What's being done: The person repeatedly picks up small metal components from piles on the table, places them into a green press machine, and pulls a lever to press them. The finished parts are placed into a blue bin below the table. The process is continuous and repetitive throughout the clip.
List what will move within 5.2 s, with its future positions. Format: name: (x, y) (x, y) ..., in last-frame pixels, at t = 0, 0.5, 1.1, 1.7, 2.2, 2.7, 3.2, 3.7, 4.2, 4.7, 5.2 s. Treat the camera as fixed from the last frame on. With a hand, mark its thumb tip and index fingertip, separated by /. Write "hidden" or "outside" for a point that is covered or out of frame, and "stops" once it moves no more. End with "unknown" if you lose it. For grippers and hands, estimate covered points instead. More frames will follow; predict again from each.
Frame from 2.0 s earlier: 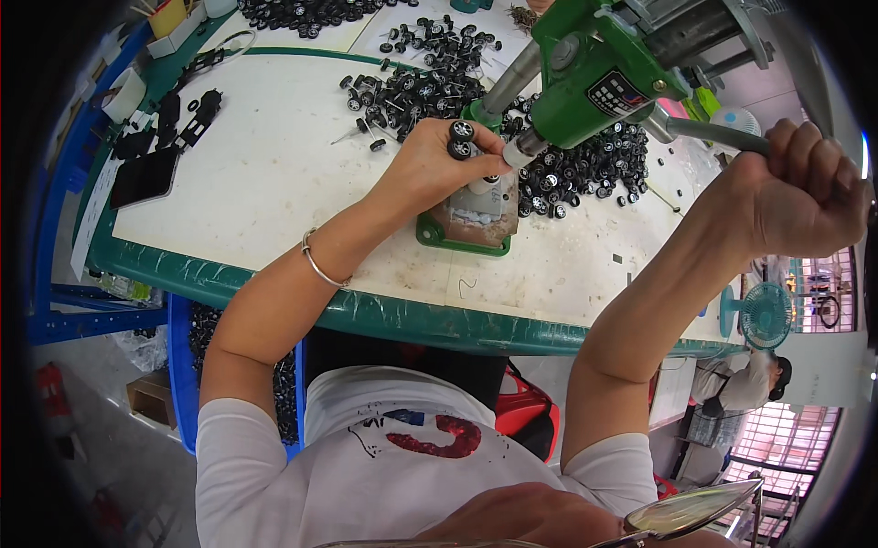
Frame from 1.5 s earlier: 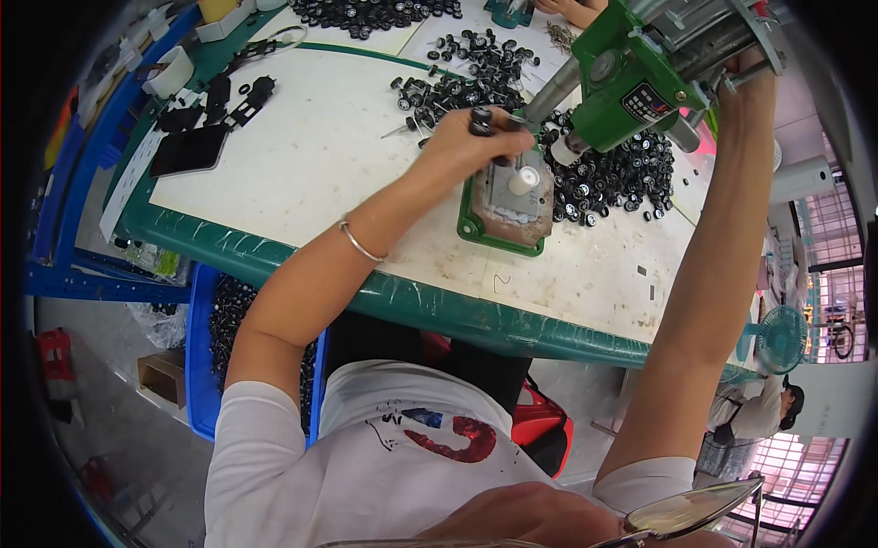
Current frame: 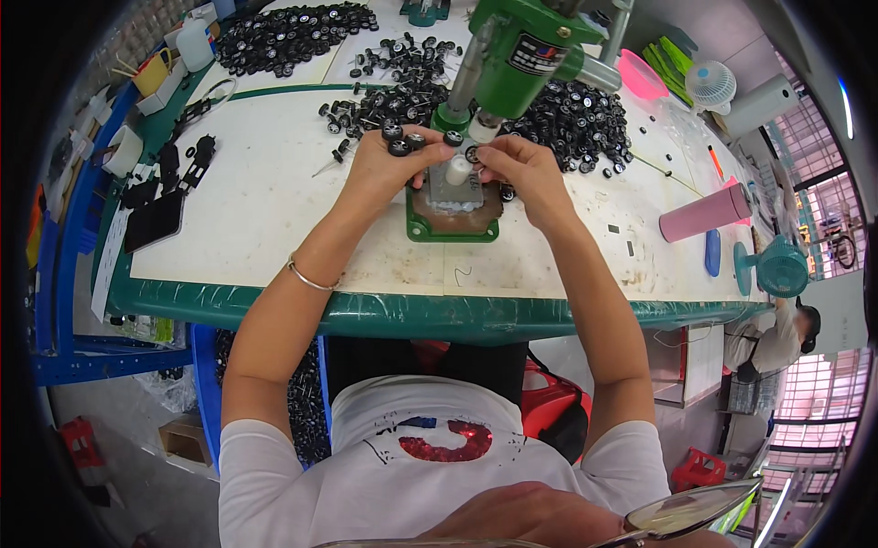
metal press lever: (619, 30) (619, 30) (619, 30) (624, 33) (626, 49) (623, 22) (625, 36) stops
bunch of black wheel axles: (401, 140) (410, 143) (435, 131) (432, 135) (439, 137) (401, 128) (225, 354) hidden hidden hidden hidden
left hand: (450, 153)/(443, 147) (455, 155)/(449, 150) (478, 151)/(474, 142) (474, 154)/(472, 146) (478, 158)/(476, 139) (435, 127)/(427, 132) (245, 384)/(235, 357) (311, 169)/(310, 151) (381, 151)/(371, 129) (358, 223)/(360, 181) (359, 214)/(355, 207)
right hand: (480, 157)/(476, 152) (473, 157)/(466, 152) (649, 27)/(625, 17) unknown

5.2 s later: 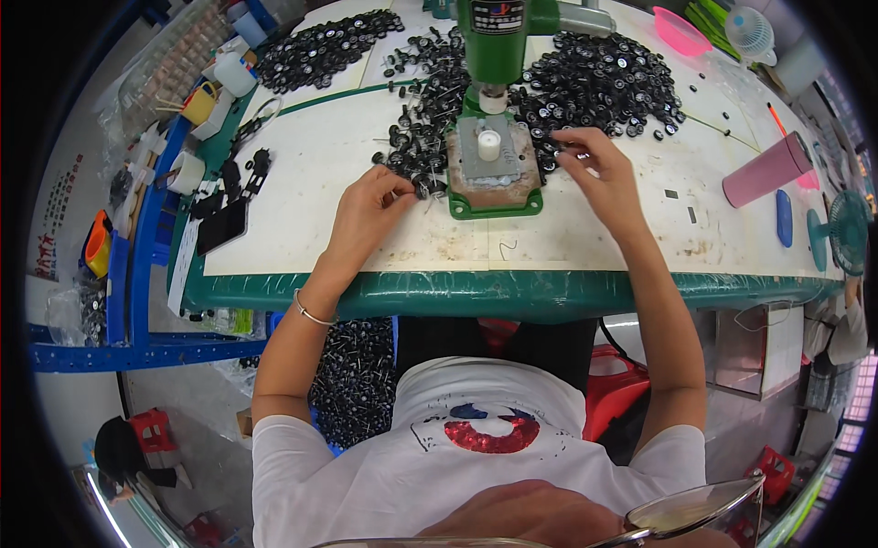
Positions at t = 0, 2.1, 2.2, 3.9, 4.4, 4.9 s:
bunch of black wheel axles: hidden (494, 128) (499, 126) (480, 114) (403, 193) (421, 198)
small black toy wheel: (560, 145) (494, 140) (494, 140) (483, 129) hidden hidden
left hand: (409, 200)/(404, 193) (496, 128)/(497, 118) (500, 125)/(501, 117) (476, 116)/(475, 112) (420, 200)/(408, 194) (441, 205)/(412, 206)
right hand: (562, 158)/(557, 138) (638, 57)/(619, 54) (647, 9)/(624, 11) unknown

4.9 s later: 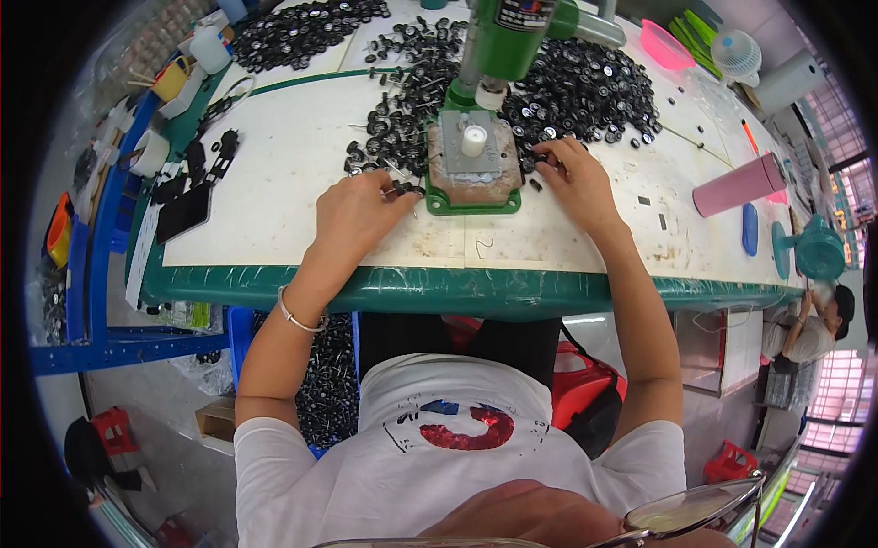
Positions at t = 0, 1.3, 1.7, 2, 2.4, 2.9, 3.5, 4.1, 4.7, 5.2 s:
metal press lever: (609, 7) (609, 7) outside outside outside outside stops
bunch of black wheel axles: (394, 190) (446, 115) (454, 114) (446, 118) (448, 123) (447, 116) (369, 194) (391, 130) (421, 117) (452, 106)
small black toy wheel: (538, 156) (476, 135) (476, 135) (476, 135) (476, 135) (465, 135) hidden hidden hidden hidden
left hand: (415, 199)/(383, 198) (486, 127)/(485, 119) (490, 125)/(491, 117) (486, 128)/(488, 119) (484, 131)/(487, 121) (475, 116)/(482, 101) (399, 202)/(393, 186) (407, 125)/(405, 123) (450, 127)/(452, 111) (491, 123)/(484, 95)
right hand: (543, 168)/(540, 154) (560, 76)/(542, 73) unknown

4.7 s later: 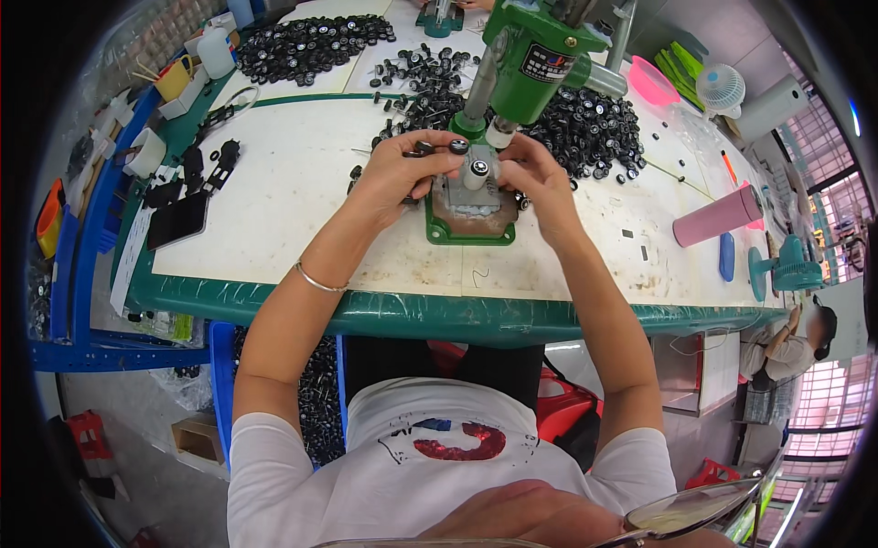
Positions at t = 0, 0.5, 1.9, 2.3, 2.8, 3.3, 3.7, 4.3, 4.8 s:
metal press lever: (621, 34) (621, 34) (647, 68) (645, 60) (615, 41) stops
bunch of black wheel axles: (428, 148) (459, 140) (458, 147) (461, 144) (372, 162) (407, 181) (393, 158) (423, 149) (465, 145)
small black toy wheel: hidden hidden hidden hidden hidden hidden (527, 195) (480, 167) (482, 171)
left hand: (455, 160)/(457, 144) (495, 159)/(489, 131) (492, 164)/(484, 131) (493, 160)/(490, 130) (386, 128)/(391, 125) (417, 185)/(416, 168) (420, 164)/(417, 144) (455, 154)/(449, 148) (495, 163)/(488, 152)
right hand: (504, 165)/(505, 136) (638, 75)/(628, 53) (766, 40)/(753, 66) outside/(719, 2) outside (535, 206)/(535, 192) (534, 202)/(536, 195) (480, 182)/(476, 159) (585, 105)/(582, 88)

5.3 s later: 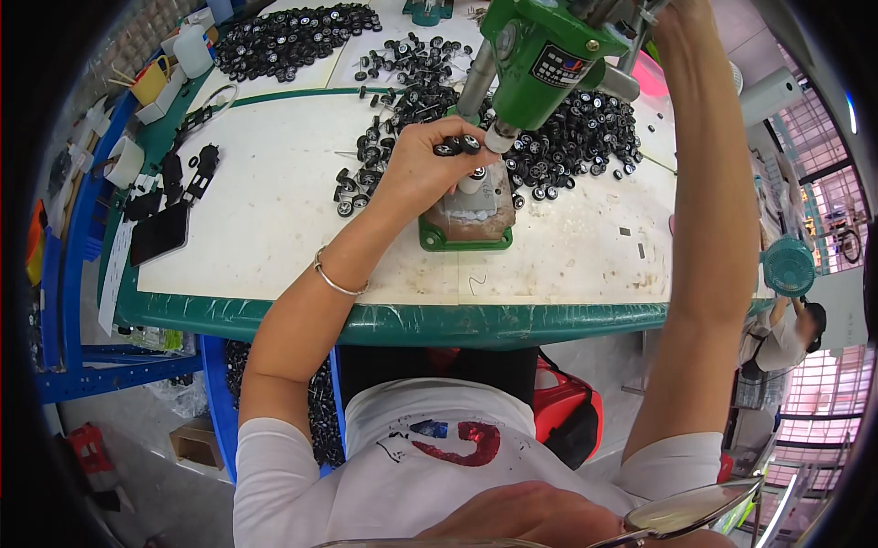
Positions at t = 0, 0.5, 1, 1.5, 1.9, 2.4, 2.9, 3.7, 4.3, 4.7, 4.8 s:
metal press lever: (638, 44) (657, 60) (682, 79) (632, 37) (634, 45) (634, 45) (634, 45) (634, 45) (633, 42) (653, 62) (658, 74)
bunch of black wheel axles: (456, 145) (455, 149) (455, 147) (410, 163) (381, 212) (388, 176) (413, 158) (458, 148) (453, 152) (457, 158) (455, 160)
small black toy wheel: (477, 173) (477, 173) (477, 173) (432, 161) hidden hidden hidden hidden hidden hidden hidden
small black toy wheel: hidden hidden hidden hidden hidden (537, 186) (479, 172) stops
left hand: (495, 161)/(489, 152) (490, 165)/(484, 154) (489, 163)/(485, 141) (431, 128)/(435, 118) (392, 220)/(395, 202) (425, 186)/(417, 177) (454, 158)/(444, 151) (495, 159)/(488, 149) (493, 162)/(484, 149) (492, 164)/(487, 155) (487, 166)/(482, 157)

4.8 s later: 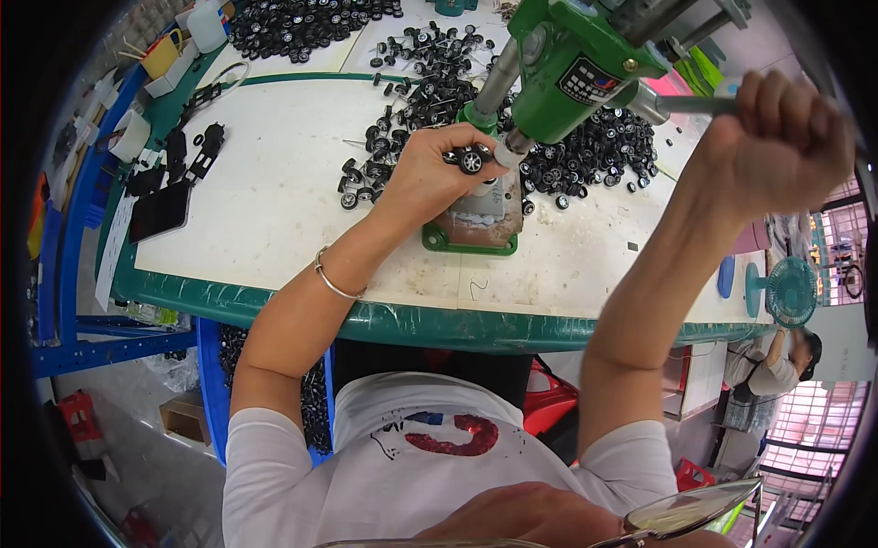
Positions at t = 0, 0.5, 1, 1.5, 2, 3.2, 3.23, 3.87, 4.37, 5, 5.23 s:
metal press lever: (702, 105) (678, 63) (674, 62) (674, 62) (674, 62) (674, 62) (674, 62) (674, 58) (697, 80) (720, 119) (665, 59)
bunch of black wheel axles: (468, 159) (467, 139) (292, 175) (326, 203) (368, 186) (472, 141) (469, 141) (469, 141) (461, 145) (465, 146) (431, 150)
small black toy wheel: hidden hidden hidden (560, 199) (514, 166) (490, 174) (490, 174) (490, 174) (490, 174) hidden hidden
left hand: (501, 169)/(497, 158) (493, 155)/(492, 136) (329, 176)/(328, 172) (318, 199)/(334, 186) (408, 192)/(407, 185) (502, 162)/(483, 153) (504, 161)/(485, 153) (511, 161)/(502, 155) (500, 166)/(489, 160) (506, 169)/(497, 159) (473, 137)/(469, 140)

